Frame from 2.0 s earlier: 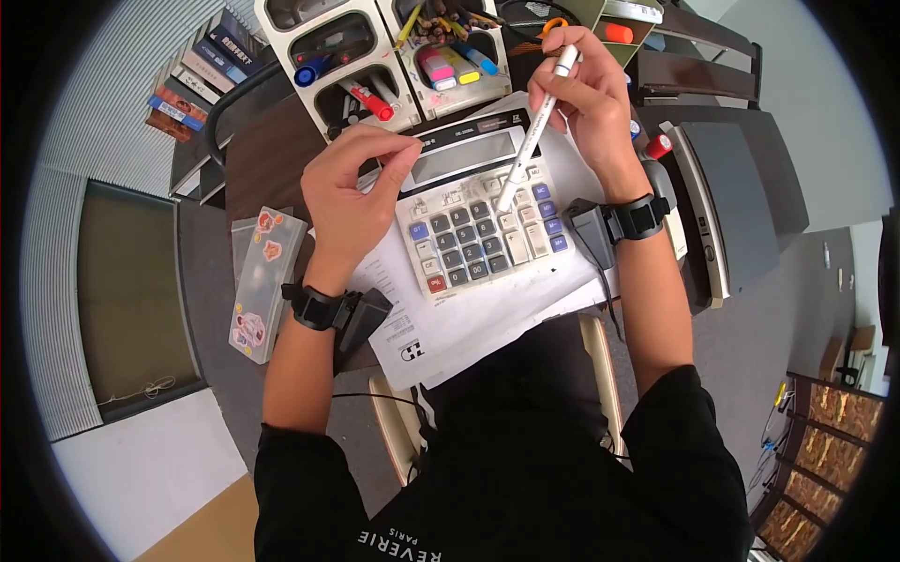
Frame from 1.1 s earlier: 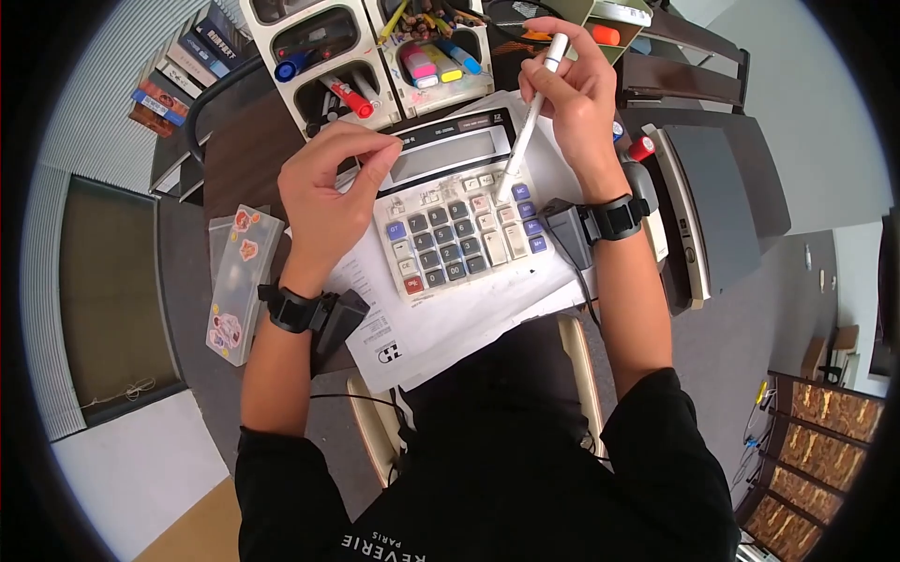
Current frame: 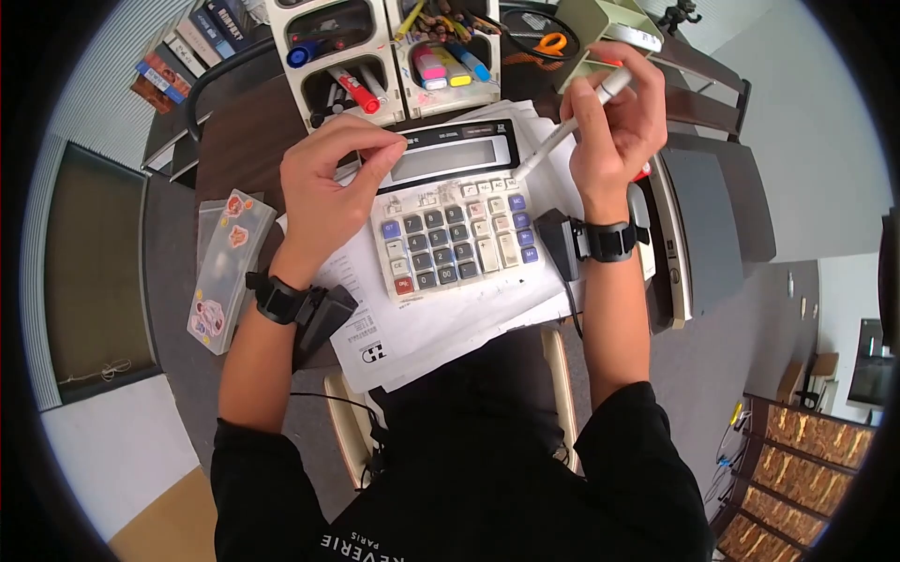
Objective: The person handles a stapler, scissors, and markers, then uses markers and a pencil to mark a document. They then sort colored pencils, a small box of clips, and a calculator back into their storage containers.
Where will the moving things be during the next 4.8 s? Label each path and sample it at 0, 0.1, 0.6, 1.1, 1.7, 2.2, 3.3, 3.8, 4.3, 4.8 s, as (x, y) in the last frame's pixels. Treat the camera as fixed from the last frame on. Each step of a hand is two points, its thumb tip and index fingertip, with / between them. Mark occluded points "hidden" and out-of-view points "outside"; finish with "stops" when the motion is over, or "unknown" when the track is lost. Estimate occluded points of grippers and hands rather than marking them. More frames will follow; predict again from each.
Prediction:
white marker with blue end: (570, 126) (566, 131) (574, 128) (571, 133) (584, 154) (580, 173) (577, 151) (573, 155) (555, 160) (561, 156)
left hand: (393, 151)/(396, 140) (388, 153)/(393, 141) (393, 152)/(397, 143) (397, 153)/(400, 144) (397, 152)/(401, 144) (403, 156)/(406, 148) stops
right hand: (580, 80)/(596, 47) (580, 85)/(593, 51) (592, 83)/(612, 48) (588, 87)/(600, 53) (619, 96)/(617, 90) (575, 141)/(577, 143) (613, 81)/(605, 74) (595, 74)/(588, 72) (562, 76)/(551, 67) (573, 73)/(565, 66)

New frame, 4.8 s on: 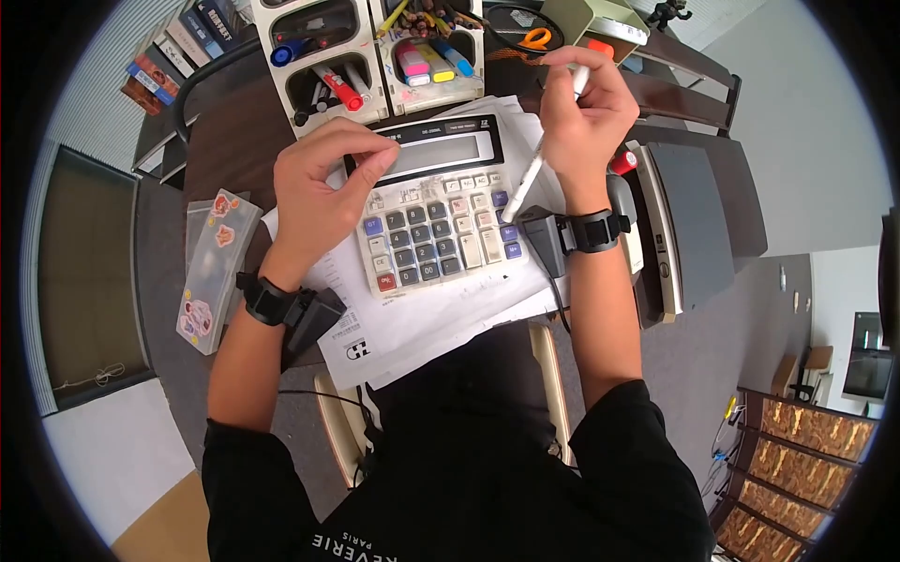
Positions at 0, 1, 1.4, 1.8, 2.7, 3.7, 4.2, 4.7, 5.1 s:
white marker with blue end: (543, 149) (572, 161) (553, 142) (531, 134) (510, 124) (438, 208) (397, 113) (432, 86) (430, 87)
left hand: (386, 155)/(388, 148) (388, 158)/(389, 150) (392, 160)/(395, 151) (426, 220)/(439, 181) (434, 225)/(453, 180) (436, 213)/(442, 207) (338, 134)/(343, 97) (320, 128)/(325, 93) (321, 130)/(325, 97)
right hand: (554, 65)/(546, 58) (575, 67)/(579, 59) (575, 60)/(577, 52) (559, 47)/(538, 35) (605, 56)/(564, 33) (438, 161)/(417, 117) (474, 108)/(460, 90) (537, 71)/(505, 58) (541, 70)/(508, 57)

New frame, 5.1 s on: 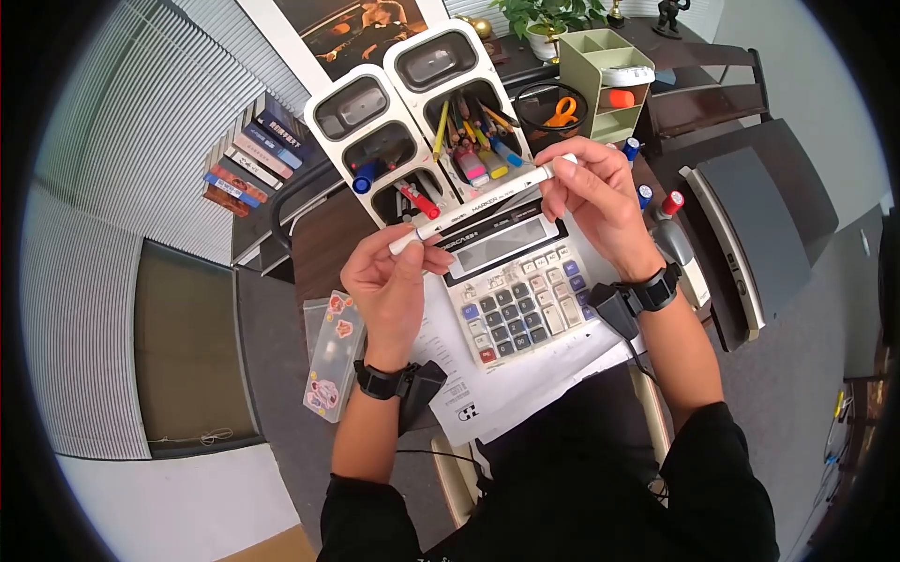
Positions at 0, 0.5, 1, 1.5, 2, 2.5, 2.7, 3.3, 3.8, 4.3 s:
left hand: (410, 251)/(406, 223) (412, 255)/(410, 224) (419, 256)/(414, 224) (407, 245)/(416, 222) (395, 243)/(432, 253) (411, 241)/(408, 216) (407, 242)/(406, 215) (413, 240)/(415, 215) stops

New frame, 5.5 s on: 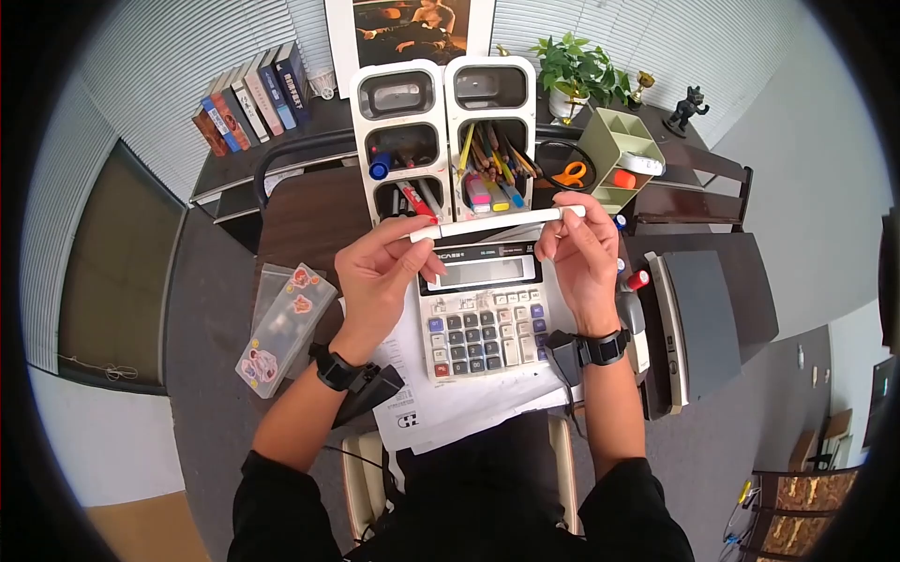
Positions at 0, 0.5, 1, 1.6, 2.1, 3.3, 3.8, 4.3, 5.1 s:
white marker with blue end: (498, 222) (515, 233) (505, 227) (417, 227) (400, 201) (417, 216) (407, 208) (421, 210) (421, 210)
left hand: (425, 244)/(429, 218) (434, 253)/(445, 259) (427, 246)/(434, 228) (364, 215)/(369, 201) (386, 219)/(391, 202) (430, 245)/(432, 229) (420, 230)/(417, 222) (367, 203)/(352, 172) (403, 219)/(367, 166)
right hand: (573, 213)/(556, 196) (560, 222)/(543, 209) (580, 211)/(557, 200) (591, 222)/(579, 198) (591, 232)/(589, 223) (584, 215)/(585, 212) stops

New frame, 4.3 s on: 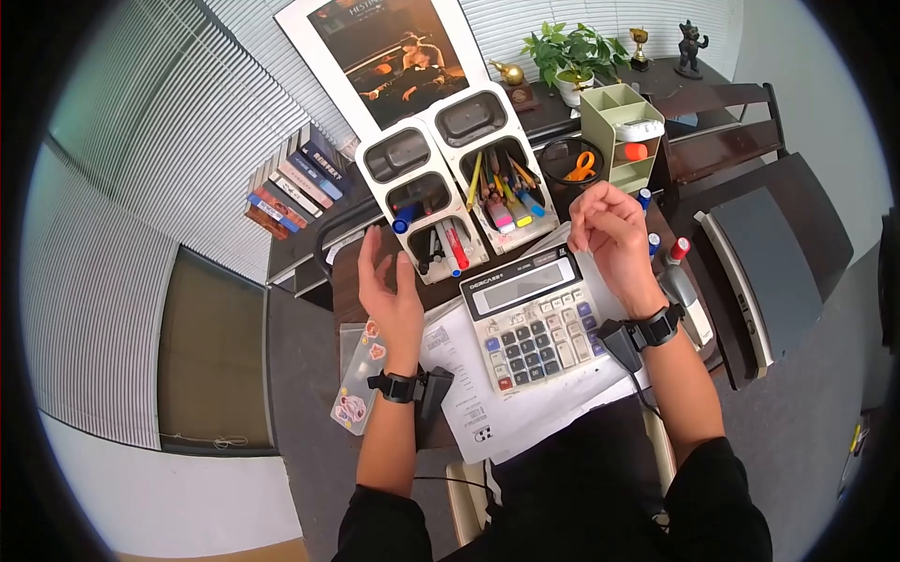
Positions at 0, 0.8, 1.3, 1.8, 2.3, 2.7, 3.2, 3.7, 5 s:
blue highlighter: (530, 204) (530, 204) (530, 204) (530, 204) (530, 204) (530, 204) (530, 204) (530, 204) (502, 244)
left hand: (400, 256)/(380, 234) (436, 260)/(394, 224) (402, 263)/(376, 239) (410, 272)/(393, 252) (412, 272)/(399, 253) (416, 274)/(402, 252) (420, 275)/(406, 253) (427, 274)/(413, 253) (496, 302)/(507, 279)
right hand: (589, 212)/(582, 210) (590, 213)/(582, 207) (585, 213)/(576, 206) (570, 222)/(552, 194) (554, 221)/(536, 200) (559, 218)/(533, 201) (563, 212)/(535, 199) (553, 221)/(533, 199) (520, 287)/(522, 281)

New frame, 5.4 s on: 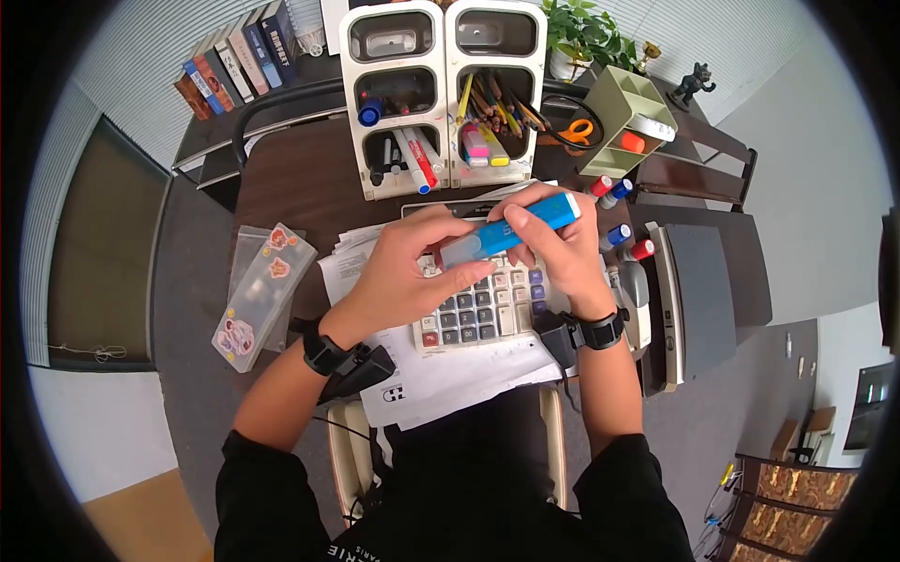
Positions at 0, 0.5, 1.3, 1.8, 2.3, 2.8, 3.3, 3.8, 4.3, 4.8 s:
blue highlighter: (523, 225) (518, 229) (585, 229) (602, 221) (580, 265) (564, 262) (561, 263) (559, 264) (560, 262) (570, 259)
translucent highlighter cap: (460, 251) (451, 253) (460, 293) (387, 208) (373, 206) (387, 206) stops
left hand: (482, 269)/(477, 238) (484, 270)/(476, 250) (464, 296)/(455, 323) (404, 203)/(407, 234) (394, 194)/(405, 219) (412, 196)/(415, 221) stops
right hand: (506, 216)/(495, 214) (488, 241)/(480, 224) (565, 247)/(543, 237) (574, 216)/(568, 216) (545, 271)/(549, 259) (519, 268)/(523, 255) (514, 268)/(520, 256) (512, 270)/(517, 256) (515, 268)/(517, 257) (524, 262)/(526, 252)

